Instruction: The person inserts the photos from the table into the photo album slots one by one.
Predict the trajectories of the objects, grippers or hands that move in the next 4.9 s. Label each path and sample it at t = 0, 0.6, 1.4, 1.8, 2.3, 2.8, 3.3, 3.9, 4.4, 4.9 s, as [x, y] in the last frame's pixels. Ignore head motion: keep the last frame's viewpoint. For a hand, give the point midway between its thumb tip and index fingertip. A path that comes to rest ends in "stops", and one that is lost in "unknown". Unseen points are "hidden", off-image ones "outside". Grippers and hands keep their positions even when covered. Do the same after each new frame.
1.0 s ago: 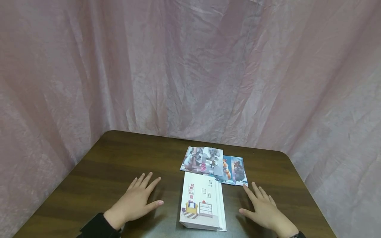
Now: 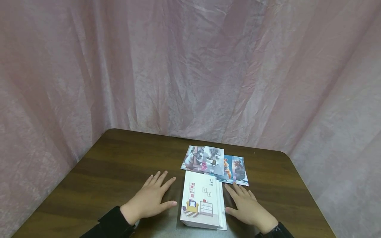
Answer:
white illustrated photo album: [202, 200] [202, 200] [202, 200] [203, 200] [202, 200] [202, 197] [202, 197] [201, 198] [199, 198] [194, 197]
left hand: [175, 189] [190, 196] [197, 210] [194, 208] [192, 207] [196, 205] [201, 198] [194, 192] [183, 185] [173, 177]
right hand: [222, 196] [218, 198] [215, 200] stops

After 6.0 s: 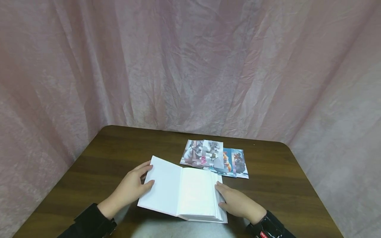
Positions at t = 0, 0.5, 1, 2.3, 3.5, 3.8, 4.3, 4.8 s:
left hand: [152, 173] [152, 183] [156, 187] [158, 189] [186, 202] [189, 204] stops

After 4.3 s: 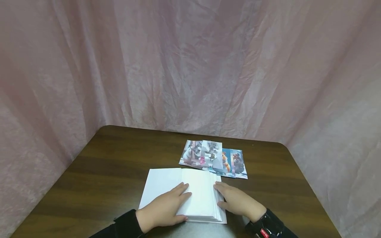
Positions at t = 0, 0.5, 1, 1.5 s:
right hand: [213, 194] [217, 172] [215, 155] [213, 147]

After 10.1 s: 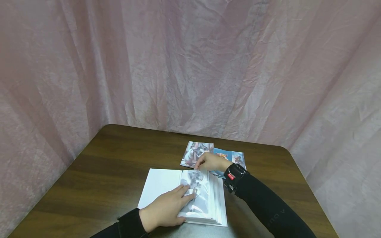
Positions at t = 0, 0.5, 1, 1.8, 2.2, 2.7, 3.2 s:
left hand: [189, 206] [190, 207] [190, 207] [191, 205] [192, 204] [193, 204] [194, 200]
right hand: [195, 169] [194, 171] [195, 172] [197, 170] [198, 168] [201, 166] [205, 163]

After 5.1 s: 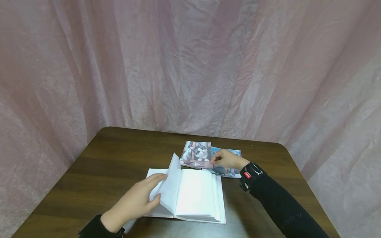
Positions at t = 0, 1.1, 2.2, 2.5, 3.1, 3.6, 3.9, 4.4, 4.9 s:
left hand: [163, 184] [148, 191] [149, 200] [149, 201] [150, 203] stops
right hand: [211, 163] [216, 164] [222, 160] [223, 158] [225, 154] [225, 151] [223, 151] [219, 154] [219, 156]

